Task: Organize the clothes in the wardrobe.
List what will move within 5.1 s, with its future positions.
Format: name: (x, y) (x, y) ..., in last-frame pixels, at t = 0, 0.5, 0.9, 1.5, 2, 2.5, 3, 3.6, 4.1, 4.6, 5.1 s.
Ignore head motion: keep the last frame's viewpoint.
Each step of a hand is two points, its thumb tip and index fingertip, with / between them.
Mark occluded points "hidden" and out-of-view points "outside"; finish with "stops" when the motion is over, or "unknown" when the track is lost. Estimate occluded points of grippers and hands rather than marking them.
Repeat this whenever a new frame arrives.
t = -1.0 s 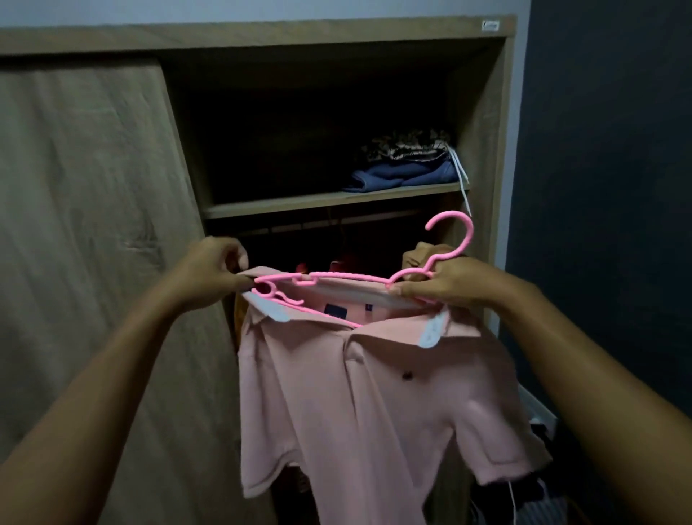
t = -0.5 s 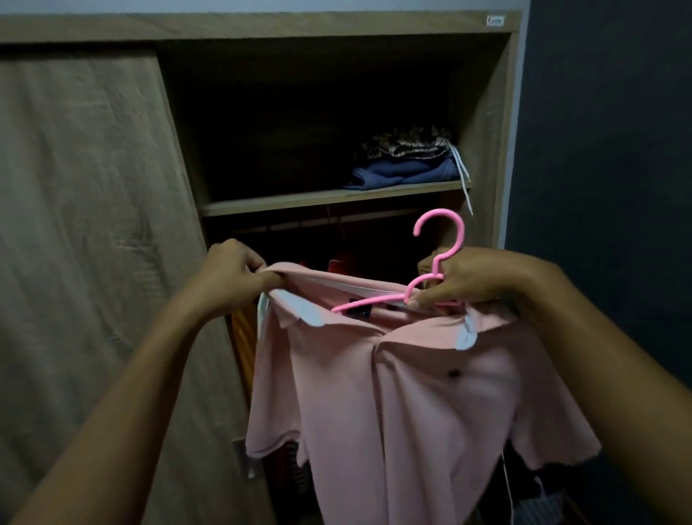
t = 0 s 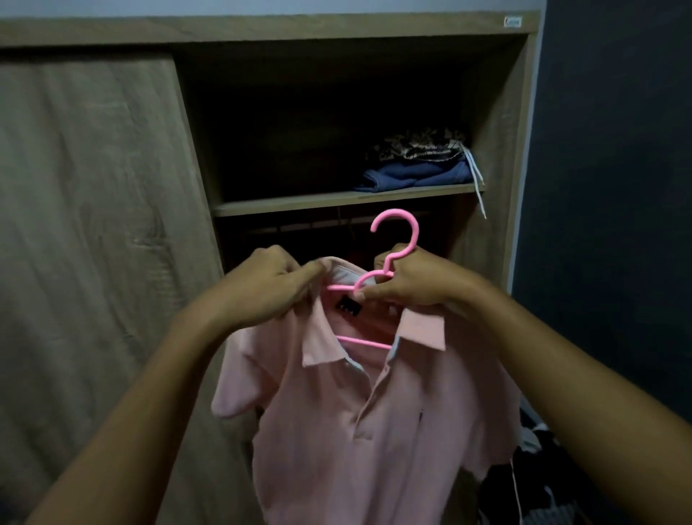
pink polo shirt: (368, 411) (364, 417) (323, 408) (372, 419) (420, 422) (488, 394) (426, 343) (429, 332) (434, 338) (399, 333) (399, 333)
pink plastic hanger: (373, 281) (362, 281) (353, 275) (353, 275) (360, 292) (419, 278) (420, 233) (417, 225) (417, 233) hidden hidden
red shirt with white trim: hidden hidden hidden hidden hidden (349, 350) (357, 344) (384, 346) (375, 343) (365, 328) (365, 328)
wooden sliding wardrobe door: (108, 308) (108, 308) (108, 308) (108, 308) (108, 308) (108, 308) (108, 308) (108, 308) (108, 308) (108, 308) (158, 318)
left hand: (330, 256)/(293, 305) (314, 279)/(301, 292) (305, 267)/(288, 280) (318, 280)/(308, 288) (329, 302)/(312, 310) (354, 277)/(345, 284) (353, 284)/(338, 284) (377, 284)/(364, 289) (374, 274)/(360, 283) (222, 317)/(204, 302) (202, 337)/(175, 319)
right hand: (357, 296)/(387, 290) (403, 305)/(396, 282) (412, 280)/(410, 277) (362, 208)/(367, 231) (428, 281)/(447, 297) (465, 278)/(475, 295) (437, 264)/(434, 277) (426, 260)/(425, 269) (416, 259)/(421, 252) (276, 403)/(281, 417) unknown

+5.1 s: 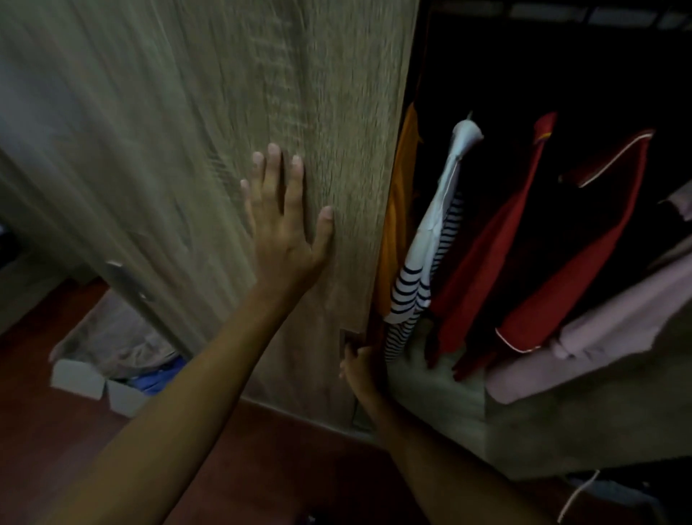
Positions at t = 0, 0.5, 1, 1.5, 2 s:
wooden sliding wardrobe door: (243, 184) (338, 195) (589, 242) outside outside
left hand: (322, 202)/(286, 159) (427, 220)/(393, 170) (667, 279)/(672, 227) outside outside

